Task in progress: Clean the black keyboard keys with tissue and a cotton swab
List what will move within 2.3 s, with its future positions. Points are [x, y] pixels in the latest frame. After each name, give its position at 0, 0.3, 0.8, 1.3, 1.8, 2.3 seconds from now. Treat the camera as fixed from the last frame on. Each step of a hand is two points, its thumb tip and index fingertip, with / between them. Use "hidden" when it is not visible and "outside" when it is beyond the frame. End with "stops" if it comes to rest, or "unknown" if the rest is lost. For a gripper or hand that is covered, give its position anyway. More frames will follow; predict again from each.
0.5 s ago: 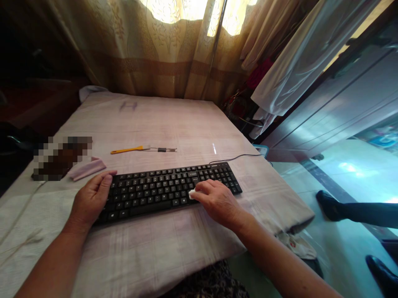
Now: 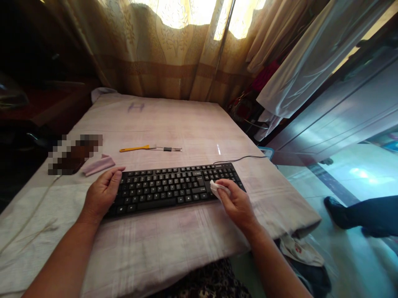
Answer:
small crumpled white tissue: [215, 188] [212, 193] [195, 195] [181, 203] [174, 205] [122, 164]
left hand: [119, 173]/[123, 170] [118, 173]/[123, 170] [122, 176]/[126, 173] [183, 209]/[181, 198] [173, 208]/[171, 193] [121, 168]/[122, 166]
right hand: [220, 190]/[214, 185] [216, 196]/[210, 192] [200, 196]/[196, 192] [186, 204]/[186, 203] [177, 216]/[176, 209] [247, 157]/[243, 159]

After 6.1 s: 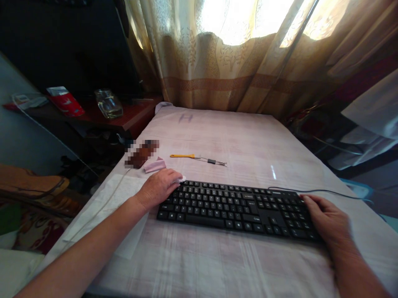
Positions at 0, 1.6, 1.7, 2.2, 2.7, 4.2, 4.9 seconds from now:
small crumpled white tissue: [182, 179] [188, 200] [187, 201] [192, 211] [223, 216] [213, 203] [207, 195]
left hand: [178, 183]/[181, 181] [178, 201]/[186, 201] [178, 204]/[186, 204] [183, 212]/[190, 214] [215, 216]/[217, 218] [205, 200]/[210, 203] [208, 196]/[203, 196]

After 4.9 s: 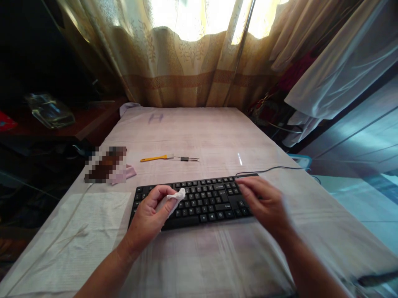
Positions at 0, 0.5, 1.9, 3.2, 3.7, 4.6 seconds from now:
small crumpled white tissue: [177, 197] [201, 210] [181, 193] [195, 187] [201, 187] [213, 187]
left hand: [176, 198]/[174, 198] [199, 213]/[203, 208] [142, 182]/[146, 186] stops
right hand: [243, 187]/[237, 183] [205, 203]/[200, 201] [184, 193]/[183, 196] [197, 188]/[196, 190] [203, 187]/[203, 189] [215, 187]/[214, 189]

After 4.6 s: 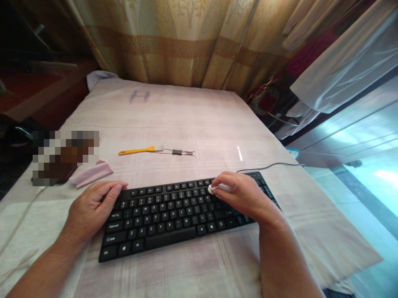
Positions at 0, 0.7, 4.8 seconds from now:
small crumpled white tissue: [212, 189] [219, 188] [257, 189]
right hand: [214, 189]/[213, 191] [222, 187]/[221, 189] [260, 190]/[255, 188]

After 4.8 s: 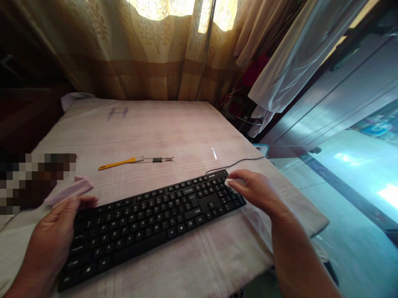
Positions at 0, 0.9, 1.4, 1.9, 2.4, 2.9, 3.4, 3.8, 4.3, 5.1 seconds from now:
small crumpled white tissue: [228, 182] [212, 190] [182, 200] [171, 205] [162, 210] [155, 214] [152, 214] [152, 215] [123, 227] [87, 241]
right hand: [230, 182]/[227, 182] [215, 190]/[212, 190] [184, 200]/[182, 200] [173, 204]/[172, 204] [165, 210]/[164, 210] [158, 213]/[158, 213] [153, 214]/[153, 213] [153, 214]/[153, 215] [123, 229]/[127, 227] [87, 243]/[93, 241]

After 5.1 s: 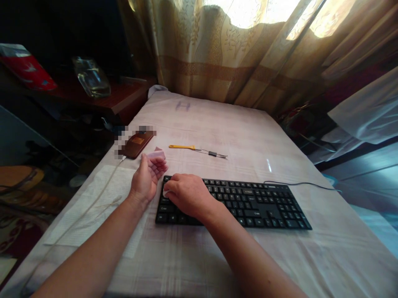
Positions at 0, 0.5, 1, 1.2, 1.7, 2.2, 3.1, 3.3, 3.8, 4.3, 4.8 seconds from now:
small crumpled white tissue: [165, 192] [172, 196] [178, 200] [187, 200] [211, 199] [205, 196] [206, 191] [209, 201] [202, 201] [216, 202] [238, 202]
left hand: [143, 150]/[159, 161] [139, 150]/[157, 158] [144, 151]/[161, 161] [146, 150]/[162, 161] [160, 157]/[169, 165] [201, 197]/[203, 191] [195, 186]/[193, 186] [175, 167]/[174, 165] [176, 170]/[175, 162] [172, 166]/[171, 159] [171, 165]/[169, 159]
right hand: [167, 193]/[167, 194] [173, 195]/[173, 196] [178, 199]/[179, 200] [188, 199]/[187, 200] [212, 198]/[209, 197] [207, 197]/[207, 195] [215, 196]/[205, 190] [217, 202]/[208, 198] [206, 203]/[201, 203] [221, 203]/[215, 202] [243, 204]/[237, 202]

